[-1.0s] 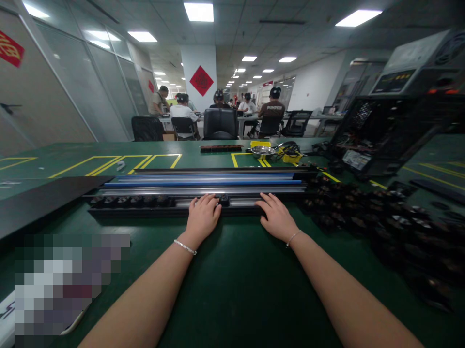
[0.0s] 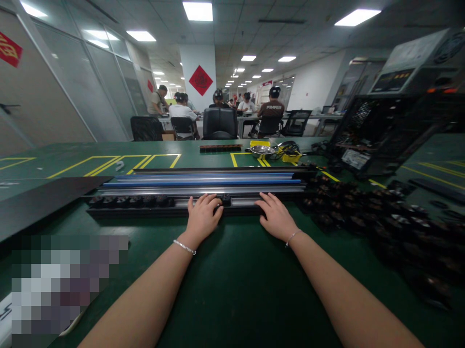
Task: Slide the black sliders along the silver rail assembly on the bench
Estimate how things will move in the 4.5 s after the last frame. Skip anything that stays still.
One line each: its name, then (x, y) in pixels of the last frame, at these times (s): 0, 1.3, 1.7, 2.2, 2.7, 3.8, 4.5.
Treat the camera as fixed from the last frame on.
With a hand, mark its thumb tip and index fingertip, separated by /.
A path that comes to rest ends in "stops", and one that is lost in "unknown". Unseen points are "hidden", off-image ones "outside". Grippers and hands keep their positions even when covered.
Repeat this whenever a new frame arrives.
black slider block: (226, 200) (241, 198) (240, 198) (244, 197) (249, 197) (264, 196) (273, 196)
left hand: (221, 207)/(222, 205) (227, 220)/(232, 204) (227, 221)/(231, 203) (225, 219)/(226, 201) stops
right hand: (264, 216)/(255, 203) (234, 197)/(240, 194) (234, 196)/(238, 195) (239, 197)/(242, 195) (245, 198)/(248, 195) (260, 198)/(264, 192) (269, 197)/(275, 192)

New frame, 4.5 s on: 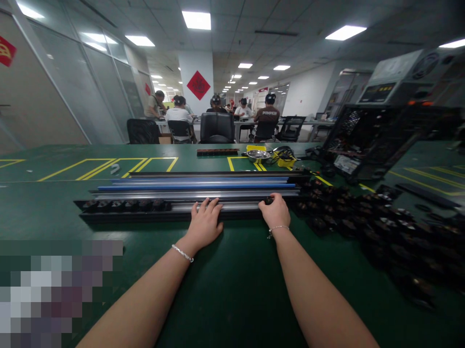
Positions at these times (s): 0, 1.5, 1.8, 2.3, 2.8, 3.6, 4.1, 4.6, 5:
black slider block: (269, 200) (343, 245) stops
black slider block: (164, 206) hidden hidden hidden hidden hidden (182, 203) (184, 203) (186, 202)
left hand: (221, 223)/(223, 206) (190, 200)/(185, 192) (176, 203)/(166, 194) (176, 204)/(171, 195) (179, 205)/(181, 198) (182, 203)/(175, 196) (185, 203)/(179, 196) (188, 203)/(181, 195) (190, 203)/(184, 196)
right hand: (265, 201)/(271, 196) (256, 202)/(253, 196) stops

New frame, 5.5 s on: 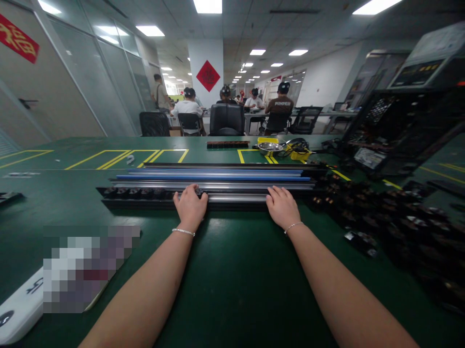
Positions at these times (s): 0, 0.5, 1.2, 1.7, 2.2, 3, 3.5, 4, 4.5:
black slider block: (199, 192) (202, 193) (204, 192) (206, 193) (207, 194) (209, 194) (211, 195) (216, 196) hidden
left hand: (203, 193)/(198, 186) (206, 193)/(201, 186) (207, 193)/(202, 186) (210, 193)/(205, 186) (213, 194)/(200, 185) (216, 195)/(208, 186) (219, 196)/(211, 188) (222, 197)/(213, 187) unknown

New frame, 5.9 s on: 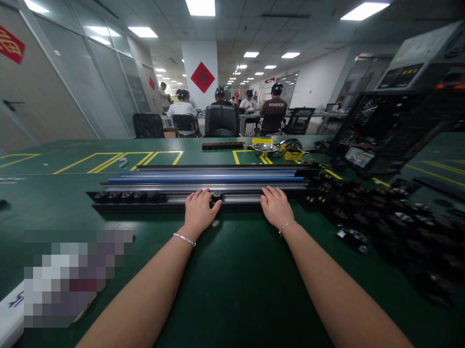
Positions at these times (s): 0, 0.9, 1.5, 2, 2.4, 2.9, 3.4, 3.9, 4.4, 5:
black slider block: (216, 197) (222, 197) (225, 199) (227, 198) (228, 198) (232, 197) (238, 196) (240, 196) stops
left hand: (219, 201)/(214, 195) (224, 204)/(218, 195) (228, 208)/(221, 195) (229, 212)/(224, 196) (229, 211)/(225, 197) (230, 212)/(228, 196) (232, 213)/(230, 196) (230, 214)/(230, 197) (226, 212)/(228, 196) (225, 211)/(227, 194)
right hand: (263, 196)/(262, 189) (263, 196)/(262, 189) (263, 196)/(262, 189) (263, 197)/(262, 189) (263, 197)/(262, 189) (262, 197)/(260, 190) (236, 199)/(238, 192) (234, 195)/(238, 191) (235, 196)/(239, 192) (239, 196)/(242, 192)

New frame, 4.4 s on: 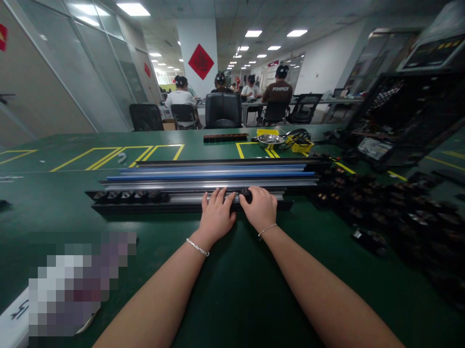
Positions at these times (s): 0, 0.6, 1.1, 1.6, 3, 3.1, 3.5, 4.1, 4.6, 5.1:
black slider block: (247, 194) (250, 194) (251, 194) (251, 193) (258, 193) (260, 194) (265, 193) (272, 192) (275, 193) (277, 192)
left hand: (233, 212)/(234, 194) (232, 210)/(233, 193) (232, 210)/(233, 193) (231, 210)/(233, 196) (230, 210)/(233, 199) (230, 210)/(233, 199) (230, 209)/(233, 200) stops
right hand: (242, 195)/(246, 190) (246, 195)/(249, 190) (248, 195)/(251, 189) (247, 194)/(251, 187) (255, 194)/(257, 189) (256, 194)/(258, 189) (261, 194)/(263, 189) (268, 194)/(270, 188) (271, 194)/(273, 188) (272, 194)/(274, 188)

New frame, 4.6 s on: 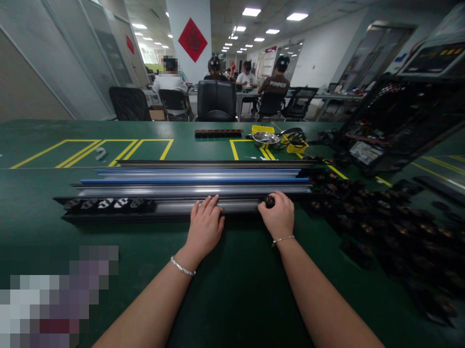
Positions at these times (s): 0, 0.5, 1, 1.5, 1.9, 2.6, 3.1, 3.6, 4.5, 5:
black slider block: (270, 202) (271, 201) (274, 201) (278, 201) (280, 201) (284, 201) (289, 201) (324, 197) (360, 196) hidden
left hand: (222, 217)/(224, 213) (222, 217)/(224, 213) (222, 216)/(224, 213) (222, 216)/(223, 213) (222, 216)/(223, 214) (223, 216)/(223, 214) (222, 216)/(223, 214) (222, 217)/(223, 214) (224, 219)/(224, 217) (190, 203)/(182, 193)
right hand: (265, 203)/(267, 196) (266, 203)/(268, 197) (269, 203)/(271, 197) (272, 203)/(276, 193) (275, 203)/(278, 192) (277, 203)/(283, 196) (282, 203)/(288, 196) (316, 198)/(324, 189) (352, 199)/(357, 187) (254, 207)/(249, 196)

